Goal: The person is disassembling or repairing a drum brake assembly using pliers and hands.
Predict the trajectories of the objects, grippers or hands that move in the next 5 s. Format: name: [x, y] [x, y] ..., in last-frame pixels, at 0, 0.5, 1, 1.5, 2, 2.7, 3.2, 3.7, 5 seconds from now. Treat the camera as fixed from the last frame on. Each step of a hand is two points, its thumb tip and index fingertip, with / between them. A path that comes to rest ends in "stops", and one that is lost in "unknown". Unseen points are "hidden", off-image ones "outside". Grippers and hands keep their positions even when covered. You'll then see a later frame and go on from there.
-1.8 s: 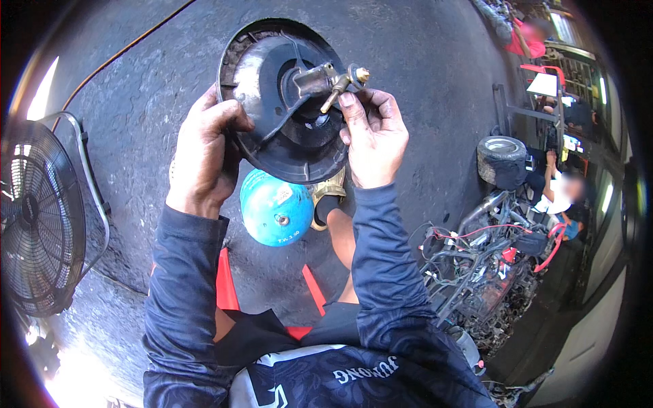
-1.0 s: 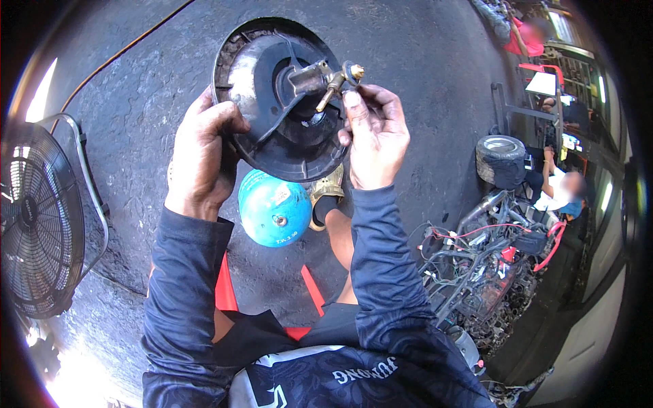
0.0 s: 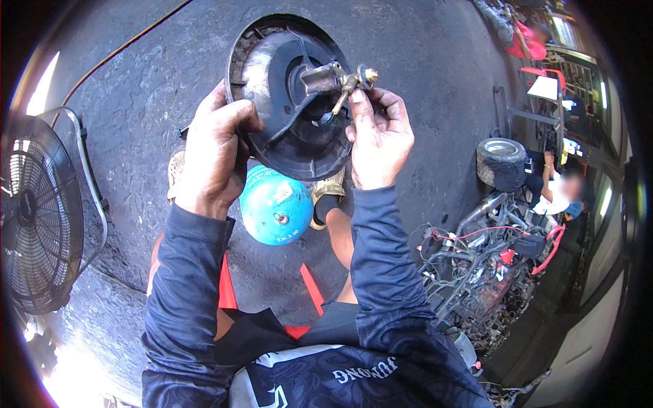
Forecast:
worn brass valve with bare stem: [351, 83] [354, 83] [355, 83] [358, 87] [359, 86] [349, 83] [356, 85] [355, 84] [344, 97]
right hand: [359, 95]/[364, 92] [362, 98]/[361, 95] [361, 97]/[365, 95] [364, 99]/[370, 92] [362, 100]/[372, 90] [357, 101]/[365, 90] [357, 99]/[365, 91] [361, 99]/[368, 90] [344, 111]/[350, 100]

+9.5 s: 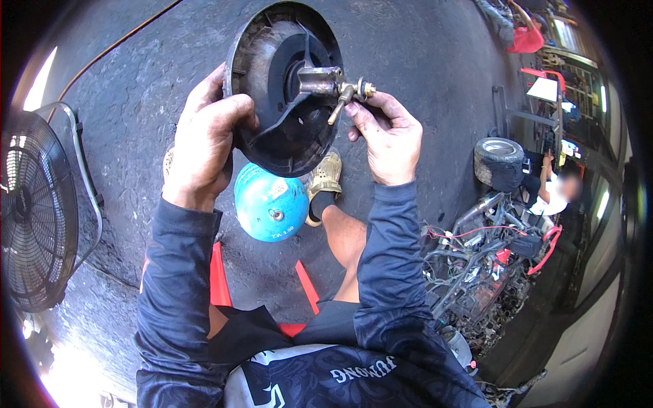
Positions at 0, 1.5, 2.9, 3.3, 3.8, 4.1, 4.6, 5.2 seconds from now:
round black metal dish plate: [284, 89] [285, 90] [288, 95] [288, 93] [284, 95] [280, 94] [250, 78] [248, 77]
worn brass valve with bare stem: [350, 93] [351, 97] [353, 105] [351, 105] [346, 107] [377, 99] [407, 100] [392, 112]
left hand: [250, 104]/[257, 67] [252, 105]/[256, 63] [256, 114]/[260, 68] [261, 107]/[261, 66] [259, 108]/[254, 67] [253, 105]/[248, 69] [213, 88]/[221, 66] [207, 87]/[215, 66]
right hand: [350, 107]/[356, 92] [347, 114]/[352, 100] [349, 120]/[361, 92] [354, 119]/[362, 90] [344, 125]/[348, 91] [377, 109]/[381, 87] [423, 108]/[406, 97] [409, 94]/[390, 94]

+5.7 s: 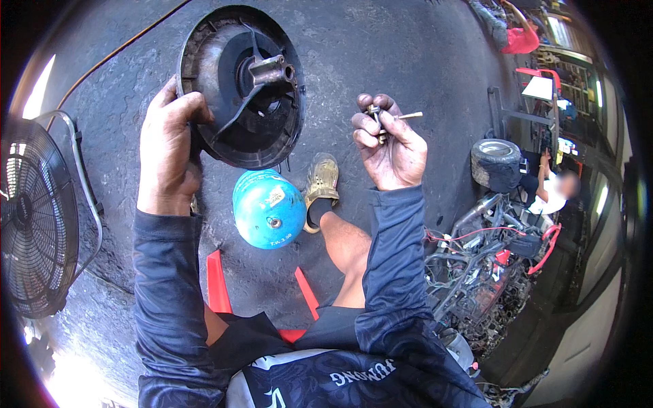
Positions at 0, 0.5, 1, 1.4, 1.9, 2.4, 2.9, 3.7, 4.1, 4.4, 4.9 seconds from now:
round black metal dish plate: [241, 87] [244, 87] [246, 86] [243, 87] [244, 86] [246, 87] [245, 87] [172, 70] [143, 72] [142, 64] [118, 96]
worn brass valve with bare stem: [382, 120] [390, 153] [381, 150] [384, 135] [389, 129] [401, 138] [367, 128] [321, 158] [269, 135] [274, 145] [266, 144]
left hand: [202, 98]/[209, 77] [205, 98]/[212, 76] [205, 96]/[213, 77] [205, 98]/[212, 77] [206, 96]/[213, 76] [206, 98]/[214, 76] [205, 95]/[213, 77] [138, 91]/[137, 88] [115, 92]/[115, 84] [117, 80]/[119, 70] [86, 126]/[82, 128]
right hand: [392, 124]/[384, 100] [405, 174]/[394, 123] [390, 174]/[384, 126] [390, 157]/[390, 119] [403, 132]/[392, 113] [418, 145]/[398, 117] [377, 128]/[371, 105] [318, 147]/[322, 142] [266, 127]/[266, 126] [266, 133]/[266, 132] [250, 128]/[246, 114]

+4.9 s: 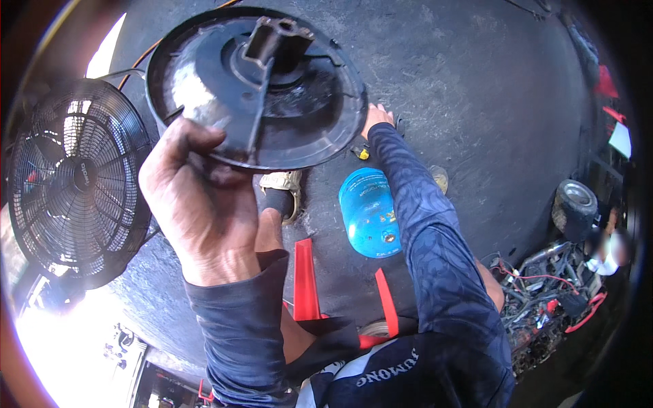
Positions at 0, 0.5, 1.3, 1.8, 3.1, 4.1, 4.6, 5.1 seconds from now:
round black metal dish plate: [257, 88] [219, 94] [220, 143] [236, 178] [237, 174] [238, 170] [238, 171] [183, 270]
brass valve with black knob and red cap: hidden hidden [299, 111] [299, 111] [299, 111] [305, 110] [315, 105] [478, 365]
left hand: [200, 121]/[193, 126] [175, 121]/[176, 106] [190, 196]/[186, 193] [217, 209]/[215, 210] [220, 208]/[217, 208] [226, 210]/[216, 193] [226, 219]/[215, 198] [175, 329]/[178, 331]
right hand: [364, 124]/[360, 108] [399, 156]/[399, 151] [380, 143]/[378, 135] [374, 139]/[375, 132] [319, 118]/[319, 98] [316, 116]/[323, 105] [331, 124]/[347, 105] [485, 368]/[496, 345]

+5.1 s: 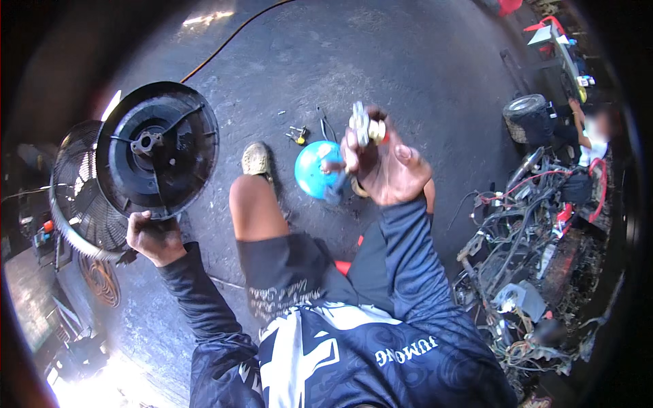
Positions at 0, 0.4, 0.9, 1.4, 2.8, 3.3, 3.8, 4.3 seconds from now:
round black metal dish plate: [157, 151] [187, 246] [202, 226] [229, 216] [263, 225] [269, 230] [282, 285] [257, 302]
brass valve with black knob and red cap: [361, 133] [399, 318] [386, 297] [388, 301] [376, 315] [374, 315] hidden hidden
left hand: [143, 215]/[145, 213] [174, 302]/[172, 299] [171, 288]/[174, 286] [187, 272]/[189, 270] [213, 271]/[218, 277] [224, 275]/[225, 282] [271, 313]/[258, 274] [256, 327]/[238, 293]
right hand: [395, 149]/[371, 115] [399, 336]/[388, 305] [391, 315]/[395, 304] [398, 318]/[404, 302] [393, 322]/[395, 315] [393, 326]/[394, 315] [406, 303]/[407, 296] [414, 291]/[411, 276]

